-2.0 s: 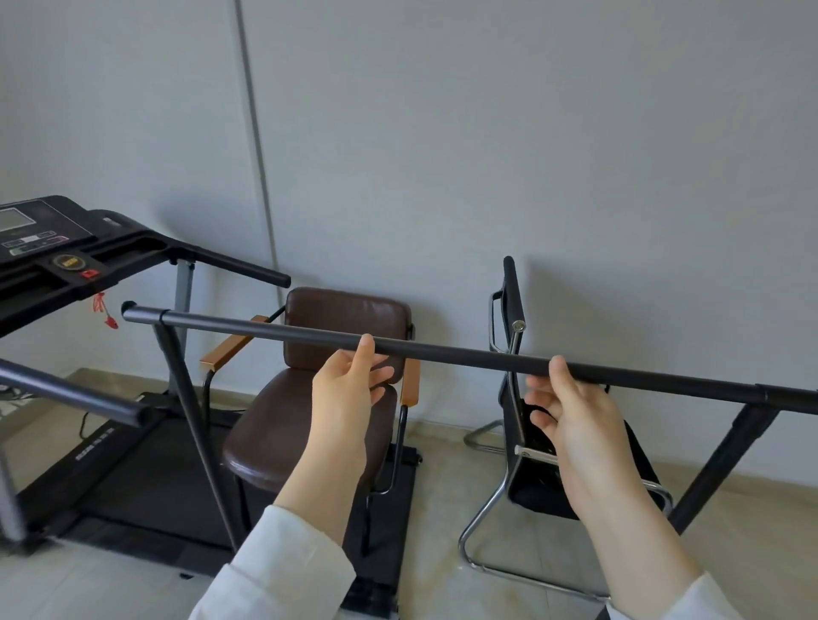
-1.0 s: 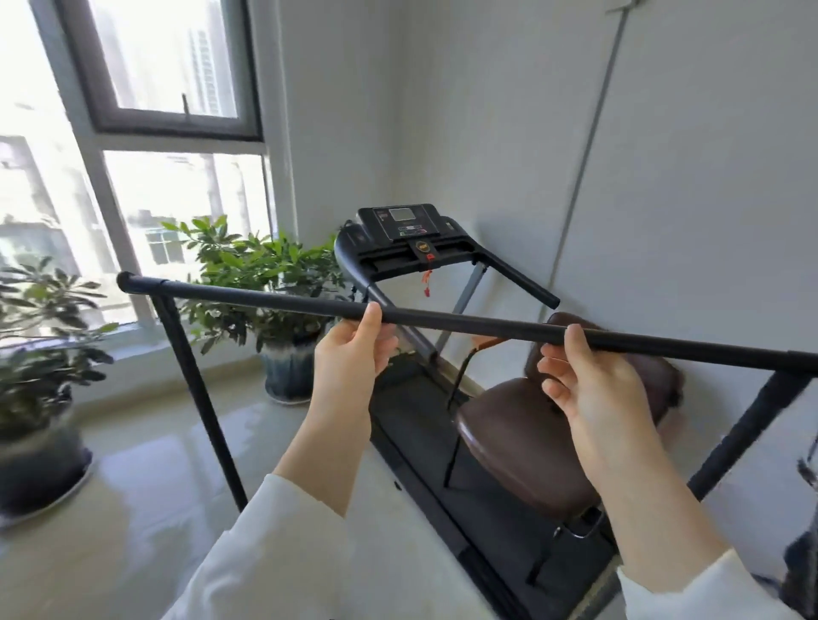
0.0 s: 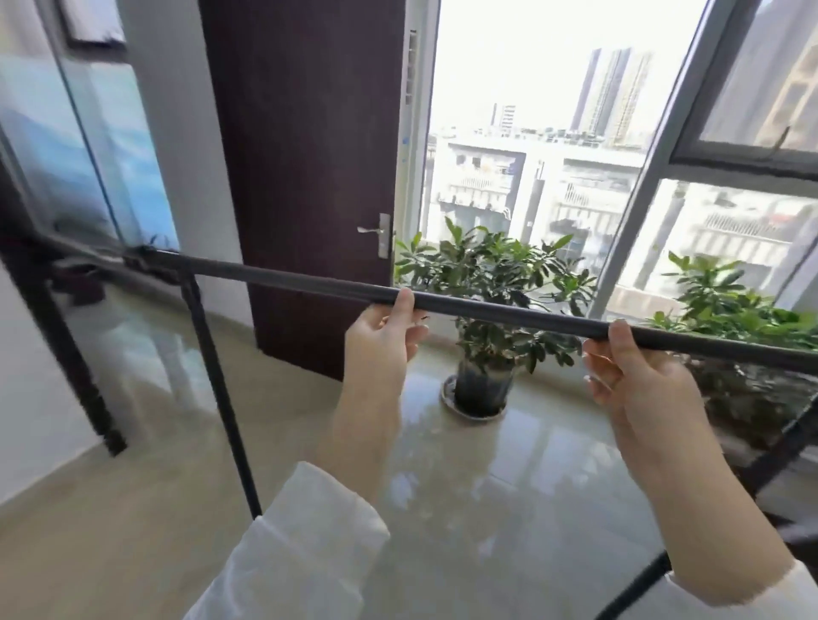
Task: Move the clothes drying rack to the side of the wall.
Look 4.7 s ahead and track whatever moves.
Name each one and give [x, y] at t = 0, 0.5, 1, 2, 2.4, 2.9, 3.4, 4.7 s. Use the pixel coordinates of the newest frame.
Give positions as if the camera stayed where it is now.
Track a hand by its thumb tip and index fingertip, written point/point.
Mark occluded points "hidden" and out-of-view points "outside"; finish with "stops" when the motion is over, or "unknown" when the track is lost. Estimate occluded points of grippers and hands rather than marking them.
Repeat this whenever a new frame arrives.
black metal clothes drying rack: [486, 311] [174, 268] outside outside outside outside outside outside
left hand: [408, 286]/[424, 300] [64, 262]/[87, 270] outside outside outside outside outside outside
right hand: [612, 320]/[600, 333] [277, 246]/[268, 260] outside outside outside outside outside outside

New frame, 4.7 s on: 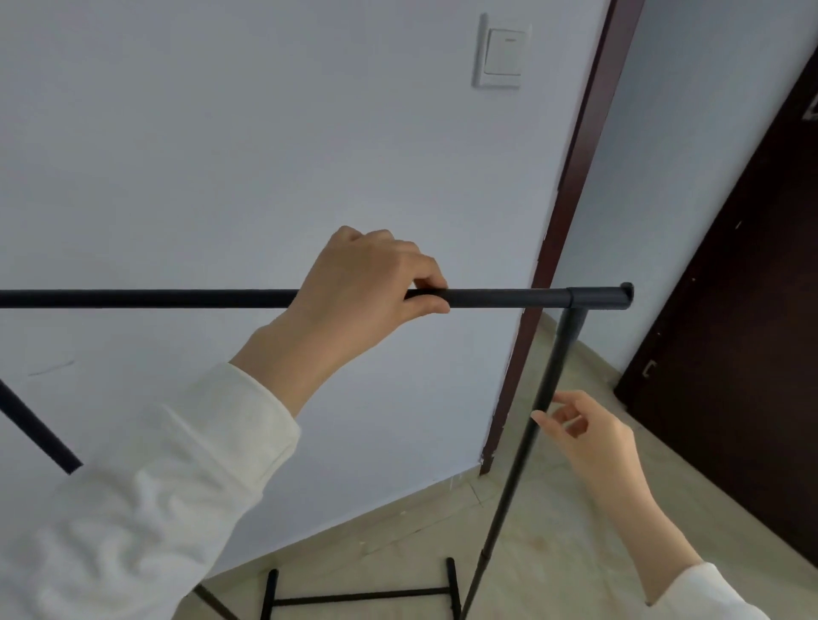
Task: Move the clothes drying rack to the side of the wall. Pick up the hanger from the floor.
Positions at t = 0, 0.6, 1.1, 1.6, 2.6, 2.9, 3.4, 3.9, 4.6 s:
black metal clothes drying rack: [243, 299] [238, 268] [277, 250] [338, 236] hidden hidden hidden hidden hidden
left hand: [455, 288]/[453, 275] [394, 240]/[387, 235] [412, 224]/[402, 221] [448, 206]/[439, 184] unknown
right hand: [534, 415]/[543, 396] [487, 335]/[490, 325] [476, 312]/[481, 303] [485, 307]/[489, 299] unknown

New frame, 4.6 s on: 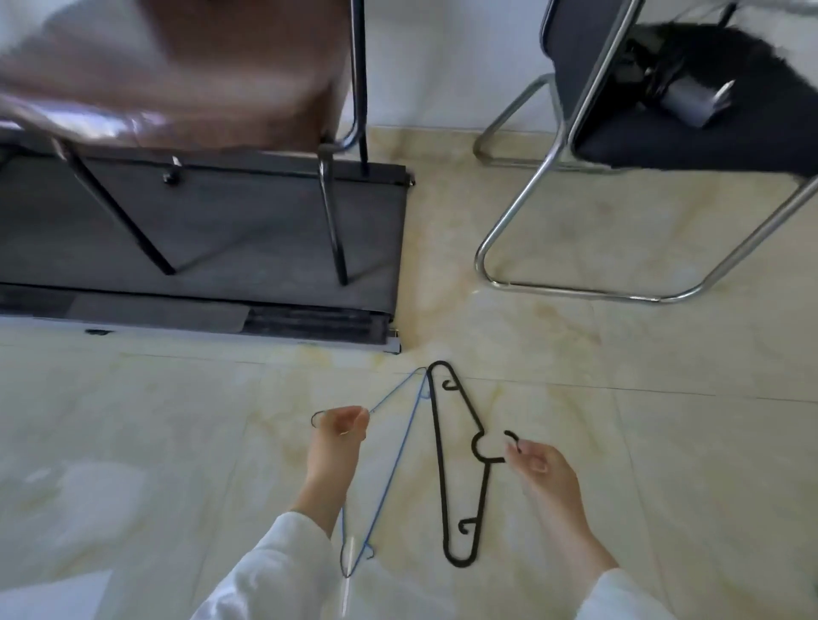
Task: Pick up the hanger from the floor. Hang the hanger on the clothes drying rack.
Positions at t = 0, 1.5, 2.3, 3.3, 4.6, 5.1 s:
black plastic hanger: [461, 460] [420, 505] hidden hidden hidden hidden
blue wire hanger: [377, 460] [368, 536] outside hidden hidden hidden
left hand: [367, 411]/[371, 415] [322, 532]/[319, 547] unknown
right hand: [500, 444]/[512, 445] [389, 511]/[390, 502] unknown

